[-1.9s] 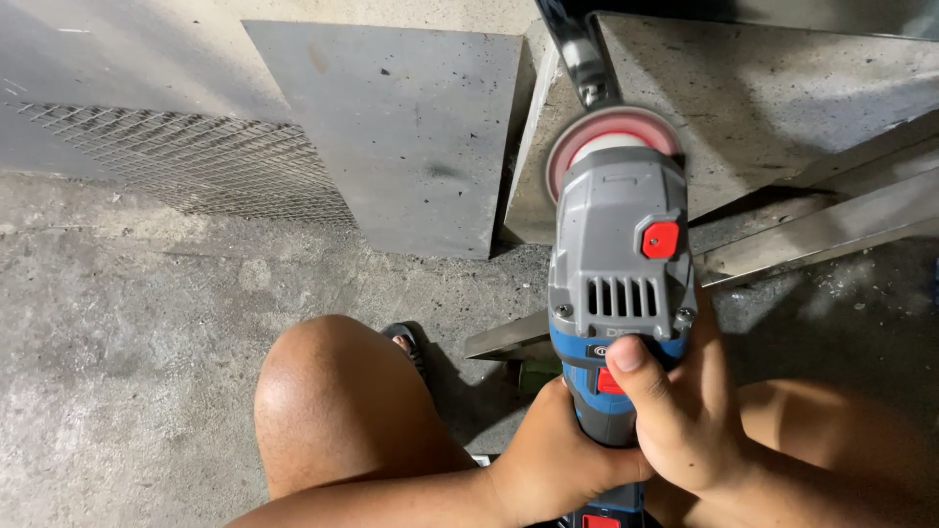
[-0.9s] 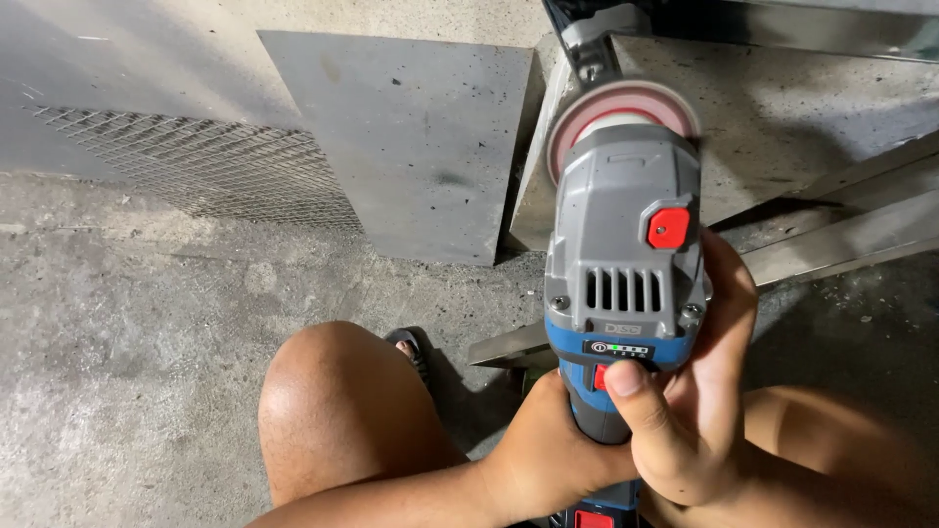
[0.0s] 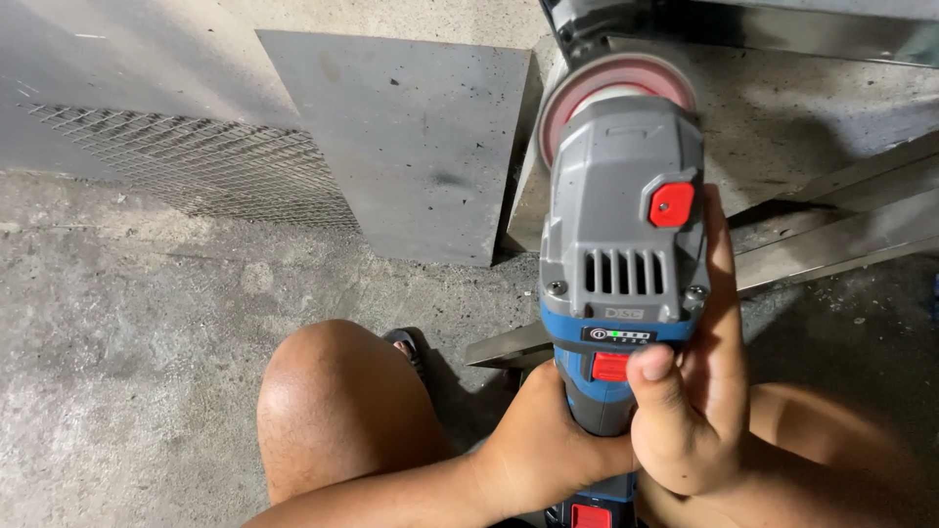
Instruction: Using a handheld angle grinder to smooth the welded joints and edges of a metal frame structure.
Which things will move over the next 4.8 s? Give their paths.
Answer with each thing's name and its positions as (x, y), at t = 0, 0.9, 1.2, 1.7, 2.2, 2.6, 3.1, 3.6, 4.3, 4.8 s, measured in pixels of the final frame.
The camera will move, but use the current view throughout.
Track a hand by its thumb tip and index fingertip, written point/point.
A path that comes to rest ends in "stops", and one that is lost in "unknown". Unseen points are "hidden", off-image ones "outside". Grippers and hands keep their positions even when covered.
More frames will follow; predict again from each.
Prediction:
blue and gray cordless angle grinder: (622, 274) (630, 289) (633, 296) (630, 284) (624, 276) (636, 292) (635, 298) (646, 316) (615, 286) (618, 297)
left hand: (646, 444)/(639, 375) (658, 451)/(654, 384) (658, 457)/(654, 390) (654, 447)/(649, 380) (651, 441)/(644, 376) (656, 453)/(651, 383) (651, 459)/(649, 382) (636, 450)/(645, 376) (625, 425)/(637, 358) (632, 435)/(646, 357)
right hand: (641, 349)/(698, 202) (647, 356)/(694, 219) (652, 361)/(696, 229) (648, 351)/(692, 211) (644, 340)/(684, 191) (654, 357)/(690, 234) (654, 351)/(681, 234) (645, 360)/(687, 272) (620, 330)/(663, 229) (626, 346)/(666, 241)

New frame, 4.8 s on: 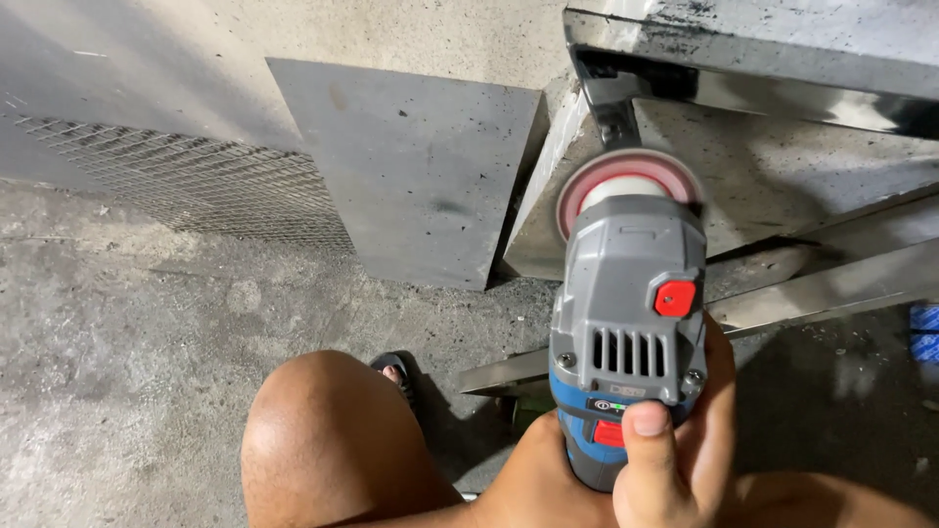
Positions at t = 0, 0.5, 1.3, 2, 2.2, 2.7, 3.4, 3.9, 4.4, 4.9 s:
blue and gray cordless angle grinder: (627, 353) (629, 359) (632, 331) (638, 335) (641, 342) (646, 349) (658, 333) (648, 331) (663, 345) (662, 352)
left hand: (640, 495)/(652, 411) (642, 504)/(652, 416) (652, 494)/(642, 402) (651, 491)/(648, 405) (653, 493)/(651, 411) (646, 505)/(647, 416) (649, 503)/(645, 413) (643, 497)/(636, 409) (638, 506)/(641, 418) (640, 519)/(653, 436)
right hand: (637, 411)/(675, 302) (640, 418)/(676, 315) (655, 395)/(675, 292) (666, 400)/(685, 297) (669, 407)/(687, 303) (674, 411)/(693, 312) (689, 406)/(703, 301) (678, 400)/(693, 294) (694, 410)/(695, 311) (675, 420)/(714, 319)

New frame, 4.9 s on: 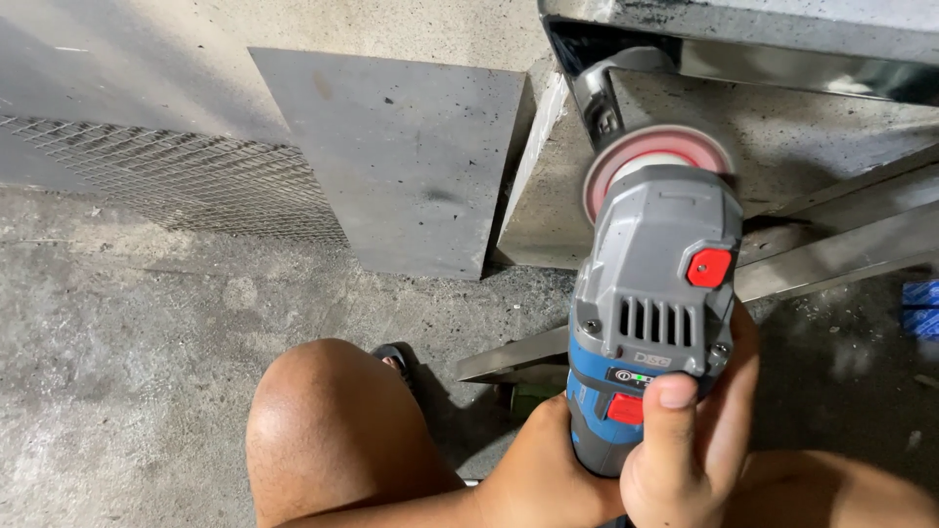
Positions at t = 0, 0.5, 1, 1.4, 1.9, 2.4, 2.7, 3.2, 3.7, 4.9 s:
blue and gray cordless angle grinder: (654, 323) (634, 319) (639, 337) (654, 332) (635, 315) (634, 304) (631, 302) (638, 311) (640, 311) (649, 325)
left hand: (638, 487)/(648, 407) (633, 480)/(642, 401) (653, 507)/(671, 412) outside/(682, 417) (657, 524)/(684, 415) (653, 519)/(687, 410) (655, 516)/(680, 407) (654, 519)/(688, 417) (644, 519)/(679, 417) (642, 521)/(675, 427)
right hand: (669, 385)/(705, 287) (647, 379)/(691, 271) (661, 394)/(690, 281) (681, 398)/(692, 283) (664, 384)/(679, 260) (667, 382)/(687, 244) (662, 375)/(686, 238) (671, 381)/(687, 251) (673, 378)/(691, 255) (679, 392)/(689, 272)

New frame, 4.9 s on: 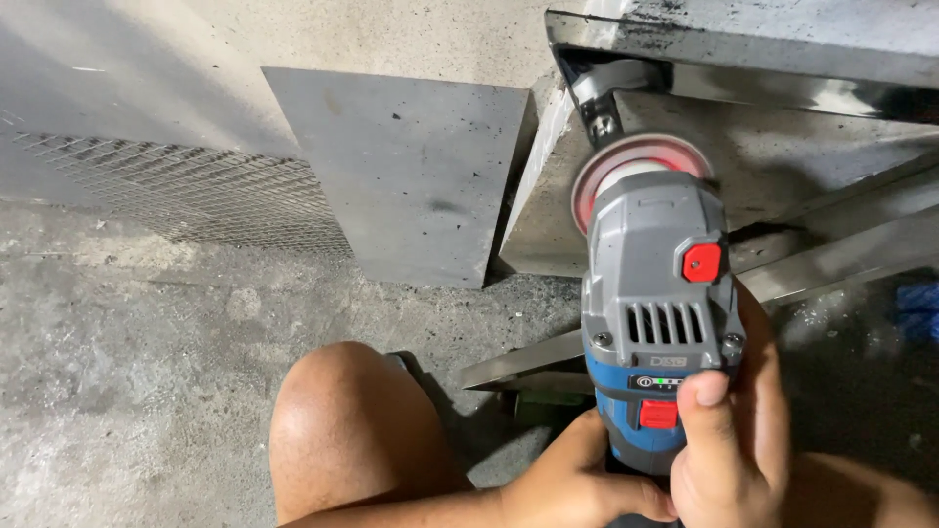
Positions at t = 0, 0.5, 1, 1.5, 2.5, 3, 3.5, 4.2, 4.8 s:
blue and gray cordless angle grinder: (663, 324) (657, 312) (630, 304) (641, 320) (632, 320) (616, 300) (624, 302) (634, 319) (637, 287)
left hand: (659, 511)/(687, 423) (656, 503)/(689, 416) (647, 489)/(675, 403) (649, 497)/(677, 422) (649, 494)/(674, 424) (637, 480)/(665, 407) (641, 485)/(671, 408) (648, 503)/(674, 443) (649, 485)/(674, 422)
right hand: (696, 384)/(702, 273) (691, 371)/(704, 256) (670, 365)/(691, 241) (675, 377)/(690, 267) (667, 371)/(682, 264) (656, 358)/(672, 236) (661, 359)/(678, 246) (669, 380)/(679, 277) (676, 354)/(687, 240)

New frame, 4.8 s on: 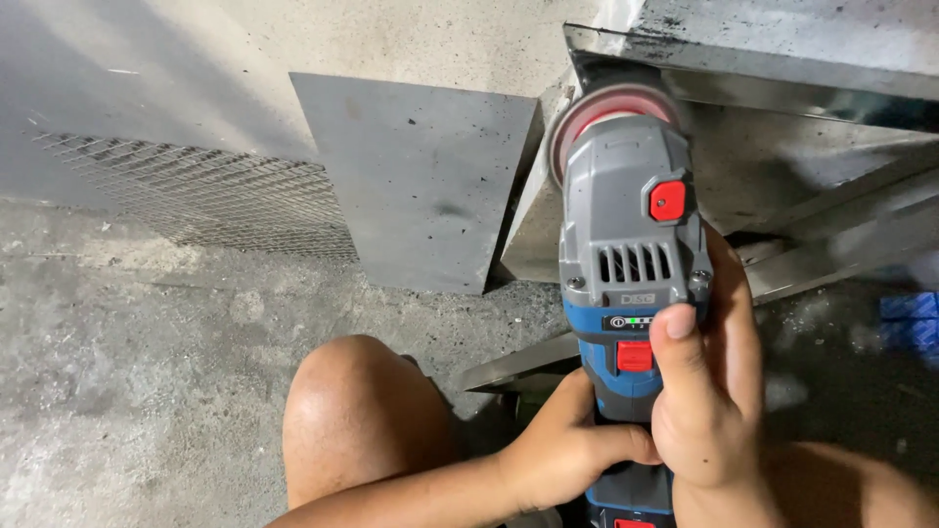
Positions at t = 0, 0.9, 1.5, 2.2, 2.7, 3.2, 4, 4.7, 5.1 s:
blue and gray cordless angle grinder: (634, 267) (639, 322) (634, 324) (632, 308) (646, 327) (633, 330) (626, 305) (633, 323) (631, 318)
left hand: (646, 452)/(669, 397) (669, 492)/(672, 431) (671, 486)/(672, 431) (669, 469)/(668, 410) (657, 455)/(653, 408) (654, 448)/(648, 399) (650, 444)/(651, 394) (655, 460)/(654, 418) (653, 459)/(654, 418)
right hand: (668, 315)/(678, 220) (670, 360)/(676, 285) (665, 364)/(677, 288) (666, 348)/(674, 268) (675, 354)/(669, 286) (663, 352)/(660, 284) (657, 335)/(662, 264) (663, 351)/(671, 282) (658, 348)/(667, 280)

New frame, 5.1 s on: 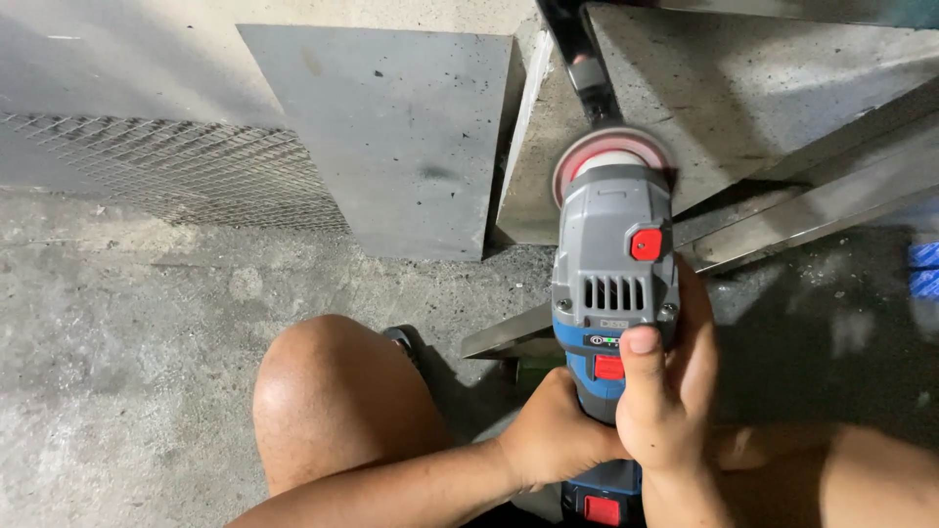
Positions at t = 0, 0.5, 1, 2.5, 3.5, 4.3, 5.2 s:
blue and gray cordless angle grinder: (613, 295) (619, 279) (618, 283) (635, 296) (636, 278) (640, 291) (637, 292)
right hand: (635, 330)/(649, 252) (643, 321)/(655, 239) (642, 325)/(653, 240) (658, 336)/(662, 266) (662, 324)/(674, 236) (666, 334)/(663, 262) (664, 336)/(665, 261)

